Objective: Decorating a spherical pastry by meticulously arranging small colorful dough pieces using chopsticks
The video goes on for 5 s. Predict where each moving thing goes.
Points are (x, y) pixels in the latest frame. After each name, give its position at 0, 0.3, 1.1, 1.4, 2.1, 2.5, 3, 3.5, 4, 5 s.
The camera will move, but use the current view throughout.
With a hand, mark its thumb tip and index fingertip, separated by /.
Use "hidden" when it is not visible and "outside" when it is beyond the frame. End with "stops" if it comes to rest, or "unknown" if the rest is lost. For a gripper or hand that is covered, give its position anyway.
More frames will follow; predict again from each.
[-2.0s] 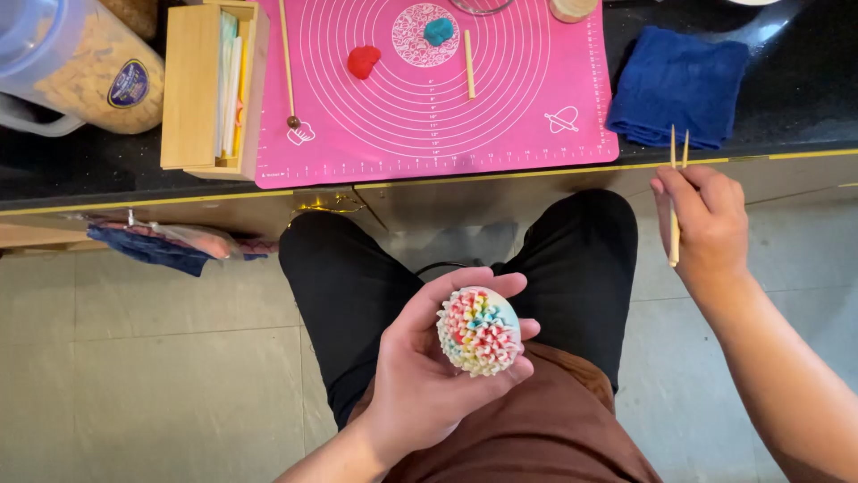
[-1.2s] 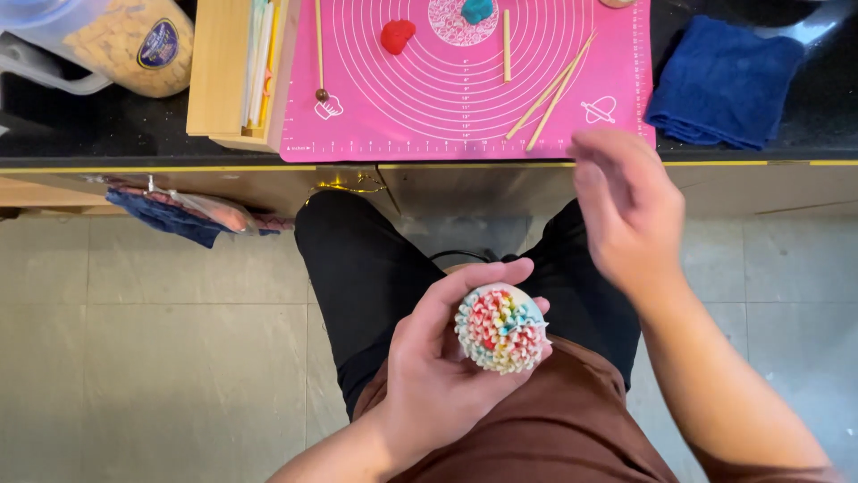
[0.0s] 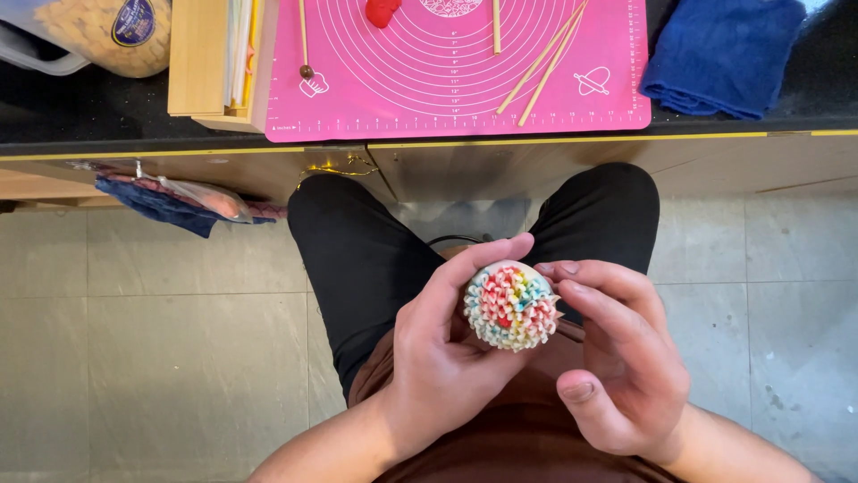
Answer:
round pastry with colorful petals: (511, 306) (513, 307) (513, 306) (513, 304) (509, 296) (512, 297) (511, 298) (512, 299) (522, 316) (525, 322)
left hand: (541, 329)/(513, 248) (546, 329)/(515, 248) (545, 328)/(514, 248) (550, 330)/(516, 248) (553, 329)/(513, 243) (557, 327)/(518, 244) (556, 329)/(520, 245) (557, 332)/(519, 245) (554, 345)/(536, 257) (558, 348)/(534, 259)
right hand: (578, 381)/(570, 286) (578, 380)/(574, 287) (571, 384)/(571, 294) (574, 385)/(580, 294) (582, 378)/(577, 304) (580, 382)/(574, 306) (577, 380)/(570, 310) (577, 381)/(570, 309) (609, 386)/(607, 305) (586, 404)/(581, 322)

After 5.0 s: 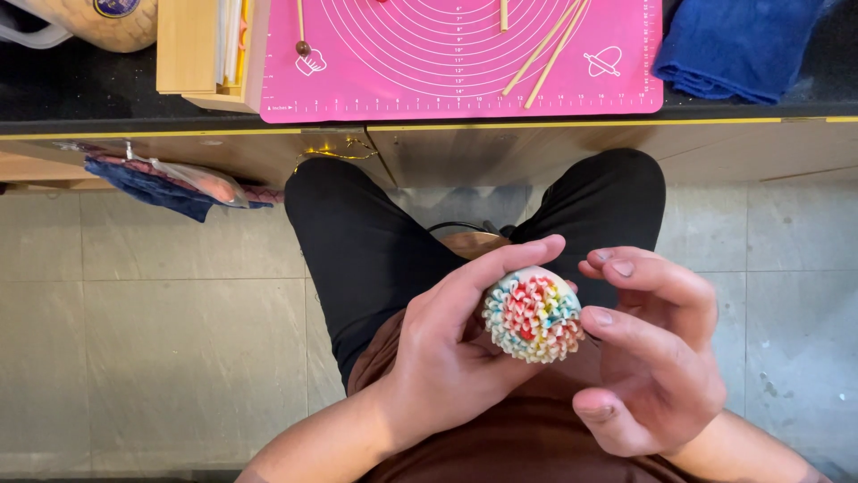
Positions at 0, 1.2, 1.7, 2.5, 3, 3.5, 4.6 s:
round pastry with colorful petals: (532, 315) (445, 240) (435, 251) (474, 291) (517, 314) (532, 336) (530, 336)
pair of pointed wooden chopsticks: (548, 47) (566, 60) (627, 2) (656, 31) (725, 328) (717, 357) (718, 346)
left hand: (567, 343)/(543, 250) (476, 280)/(434, 193) (462, 296)/(433, 203) (512, 347)/(489, 240) (554, 378)/(534, 258) (574, 405)/(560, 274) (573, 402)/(556, 285)
right hand: (594, 401)/(590, 316) (567, 81)/(536, 79) (631, 5)/(610, 8) (615, 29)/(615, 49) (849, 317)/(817, 331) (854, 371)/(780, 353) (830, 348)/(763, 343)

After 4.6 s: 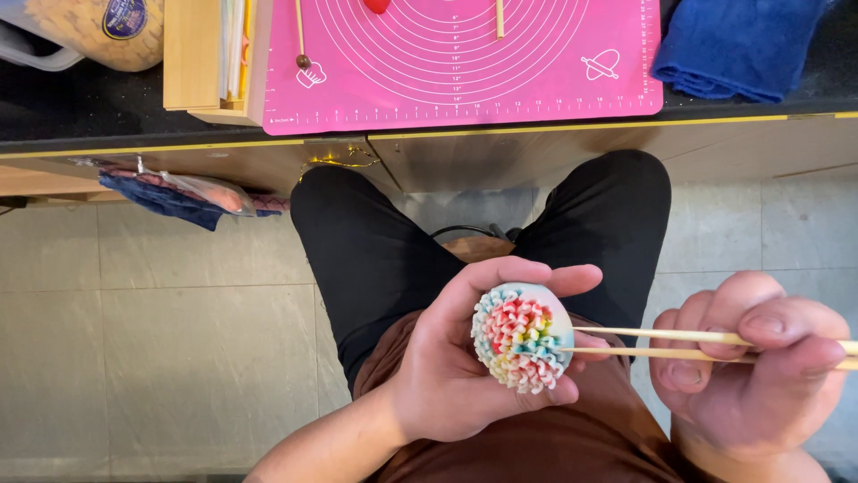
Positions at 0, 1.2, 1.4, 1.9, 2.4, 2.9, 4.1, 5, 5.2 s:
round pastry with colorful petals: (521, 337) (504, 320) (511, 328) (511, 331) (511, 330) (510, 331) (513, 338) (510, 327) (512, 327)
pair of pointed wooden chopsticks: (704, 345) (744, 361) (731, 352) (723, 338) (721, 331) (718, 323) (714, 322) (707, 329) (706, 327)
left hand: (565, 403)/(547, 286) (544, 368)/(514, 271) (549, 373)/(523, 279) (557, 372)/(524, 280) (555, 369)/(521, 276) (553, 371)/(521, 282) (555, 379)/(523, 292) (553, 365)/(520, 278) (552, 362)/(519, 277)
right hand: (827, 346)/(759, 341) outside/(826, 343) (853, 335)/(789, 327) (801, 320)/(745, 325) (780, 309)/(731, 314) (769, 294)/(723, 307) (758, 293)/(718, 308) (778, 303)/(733, 319) (783, 299)/(734, 318)

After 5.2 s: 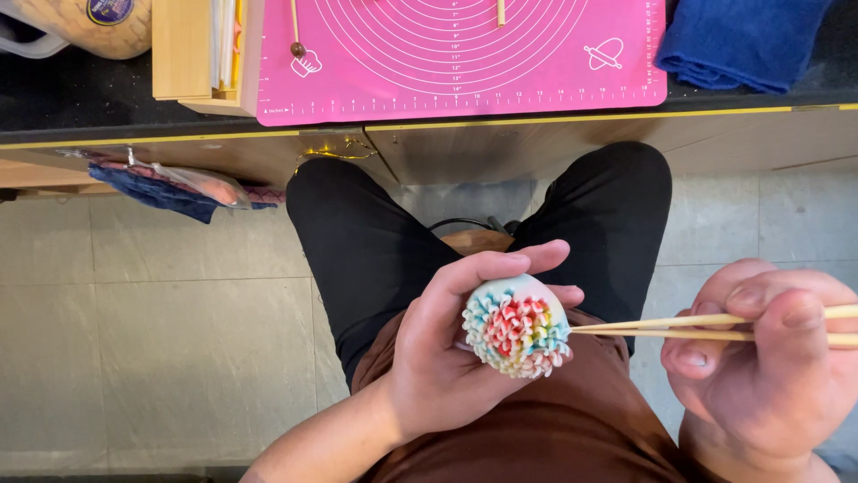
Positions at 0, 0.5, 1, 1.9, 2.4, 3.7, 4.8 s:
round pastry with colorful petals: (516, 326) (506, 313) (469, 274) (475, 282) (478, 290) (482, 295) (441, 271)
pair of pointed wooden chopsticks: (721, 327) (712, 316) (595, 38) (520, 15) (520, 15) (520, 15) (558, 17)
left hand: (558, 362)/(524, 275) (551, 350)/(513, 260) (515, 303)/(468, 226) (516, 309)/(466, 230) (520, 315)/(470, 236) (517, 321)/(472, 238) (483, 307)/(449, 219)
right hand: (796, 296)/(743, 315) (826, 290)/(772, 302) (590, 55)/(593, 33) (576, 350)/(549, 252) (557, 366)/(540, 266) (557, 365)/(539, 271) (575, 48)/(533, 43)

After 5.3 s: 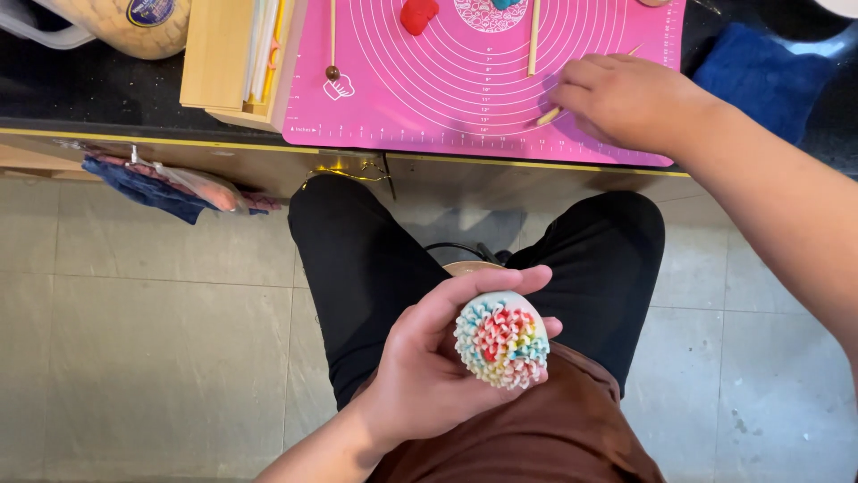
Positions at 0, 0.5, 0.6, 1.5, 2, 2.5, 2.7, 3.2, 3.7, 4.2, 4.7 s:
round pastry with colorful petals: (501, 339) (512, 325) (518, 325) (528, 343) (568, 405) (575, 414) (574, 413) (574, 420) (573, 424) (565, 409) (565, 406)
pair of pointed wooden chopsticks: (590, 86) (681, 52) (684, 65) (758, 277) (841, 453) (834, 449) (827, 446) (820, 446) (821, 444) (823, 436) (811, 426)
left hand: (534, 384)/(519, 284) (549, 373)/(533, 278) (552, 373)/(539, 278) (562, 392)/(549, 286) (602, 468)/(600, 343) (613, 481)/(610, 349) (612, 481)/(608, 348) outside/(610, 368) outside/(608, 370) (592, 451)/(589, 351) (594, 448)/(589, 350)
right hand: (574, 113)/(550, 99) (670, 54)/(665, 48) (643, 65)/(642, 74) (854, 268)/(784, 256) outside/(817, 403) (857, 408)/(793, 402) (852, 404)/(789, 398) (836, 402)/(778, 398) (837, 400)/(780, 396) (828, 390)/(777, 384) (813, 383)/(755, 383)

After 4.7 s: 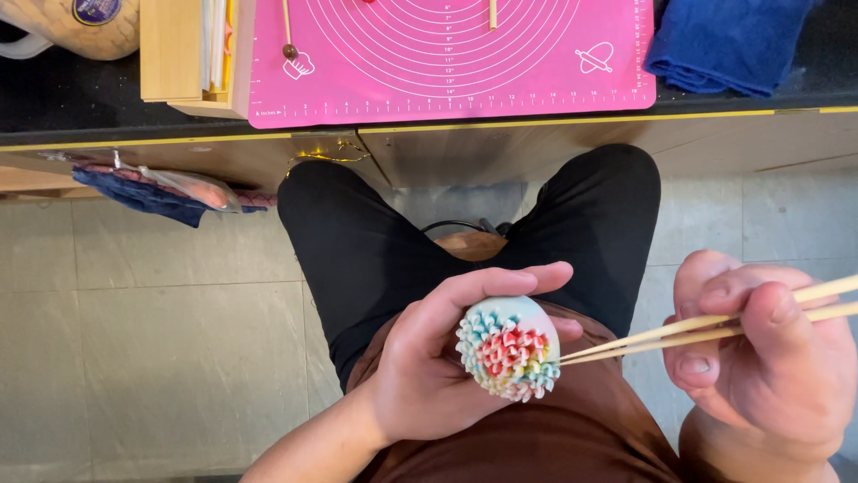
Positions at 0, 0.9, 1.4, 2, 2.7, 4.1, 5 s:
round pastry with colorful petals: (508, 347) (509, 346) (506, 344) (504, 344) (510, 348) (512, 340) (502, 313)
pair of pointed wooden chopsticks: (717, 326) (714, 320) (712, 321) (709, 318) (711, 318) (711, 323) (730, 297)
left hand: (541, 386)/(529, 289) (541, 381)/(529, 286) (539, 382)/(526, 284) (536, 385)/(523, 285) (538, 385)/(527, 288) (541, 374)/(528, 279) (534, 349)/(520, 253)
right hand: (772, 302)/(715, 310) (766, 296)/(717, 303) (766, 299)/(716, 305) (756, 293)/(708, 309) (747, 293)/(704, 311) (765, 292)/(717, 310) (846, 266)/(795, 282)

